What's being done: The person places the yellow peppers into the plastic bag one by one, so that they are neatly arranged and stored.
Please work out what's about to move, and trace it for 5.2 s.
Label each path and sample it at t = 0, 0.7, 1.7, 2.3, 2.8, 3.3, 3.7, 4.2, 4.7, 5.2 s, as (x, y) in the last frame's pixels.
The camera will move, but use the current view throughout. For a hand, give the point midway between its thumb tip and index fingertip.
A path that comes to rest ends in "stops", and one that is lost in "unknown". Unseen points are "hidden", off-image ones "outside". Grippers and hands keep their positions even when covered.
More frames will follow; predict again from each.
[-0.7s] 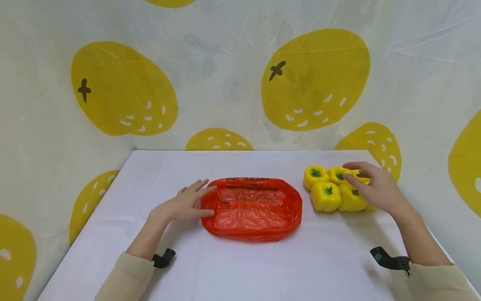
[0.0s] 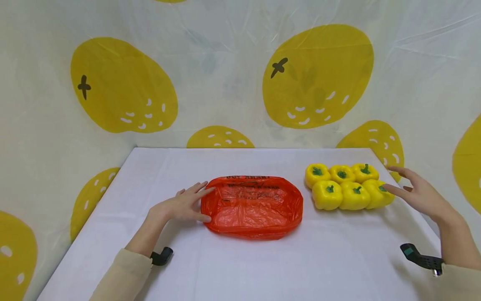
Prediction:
yellow bell pepper: (378, 193) (378, 193) (382, 193) (383, 173) (352, 161) (313, 165) (285, 170) (261, 177) (246, 182) (235, 185)
right hand: (394, 176) (391, 189) (393, 190) (396, 171) (363, 161) (322, 164) (293, 170) (269, 176) (254, 181) (242, 183)

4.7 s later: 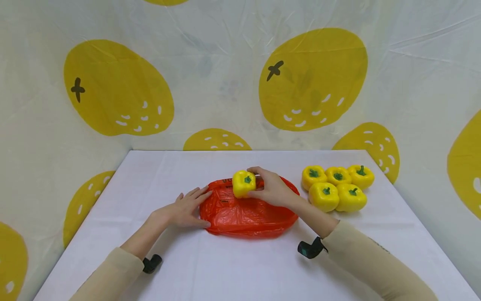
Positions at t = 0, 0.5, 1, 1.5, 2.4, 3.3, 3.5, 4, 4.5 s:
yellow bell pepper: (243, 184) (232, 187) (226, 187) stops
right hand: (251, 183) (239, 185) (232, 185) (241, 185) (287, 179) (350, 166) (361, 165) (374, 168) (370, 175)

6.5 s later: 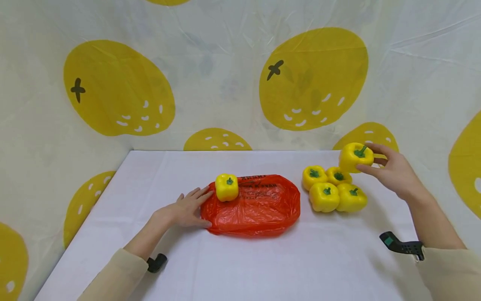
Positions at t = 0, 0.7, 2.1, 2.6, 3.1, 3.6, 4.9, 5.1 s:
yellow bell pepper: (356, 158) (318, 163) (250, 200) (236, 209) (228, 211) stops
right hand: (367, 154) (327, 160) (257, 200) (243, 208) (235, 210) (234, 211) (273, 203) (281, 204)

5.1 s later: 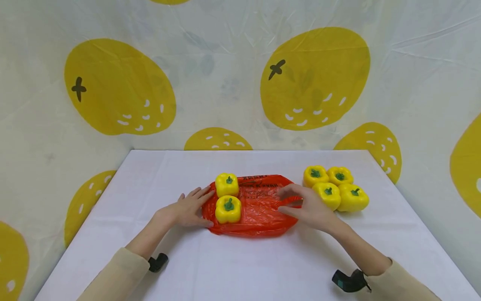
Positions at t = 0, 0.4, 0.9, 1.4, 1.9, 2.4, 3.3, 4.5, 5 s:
yellow bell pepper: (354, 197) (354, 197) (354, 197) (354, 197) (354, 197) (353, 198) (361, 193) (337, 167) (315, 163)
right hand: (283, 204) (306, 193) (334, 185) (360, 182) (361, 193) (360, 196) (368, 191) (345, 164) (323, 162)

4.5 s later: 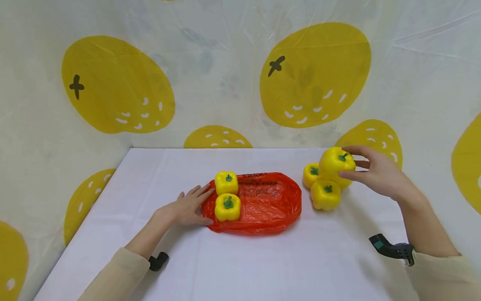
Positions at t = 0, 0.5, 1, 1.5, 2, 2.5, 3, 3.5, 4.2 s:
yellow bell pepper: (337, 164) (315, 160) (287, 169) (263, 181) (252, 187) stops
right hand: (345, 162) (323, 160) (295, 168) (269, 180) (256, 185) (255, 183) (257, 184) (266, 181) (295, 175)

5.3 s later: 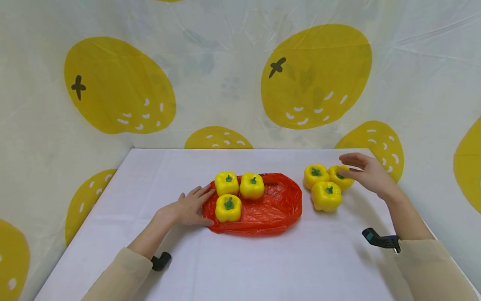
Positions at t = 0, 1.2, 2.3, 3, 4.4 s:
yellow bell pepper: (341, 176) (341, 176) (347, 168) (336, 161) (277, 194)
right hand: (346, 165) (348, 176) (355, 165) (344, 159) (284, 194)

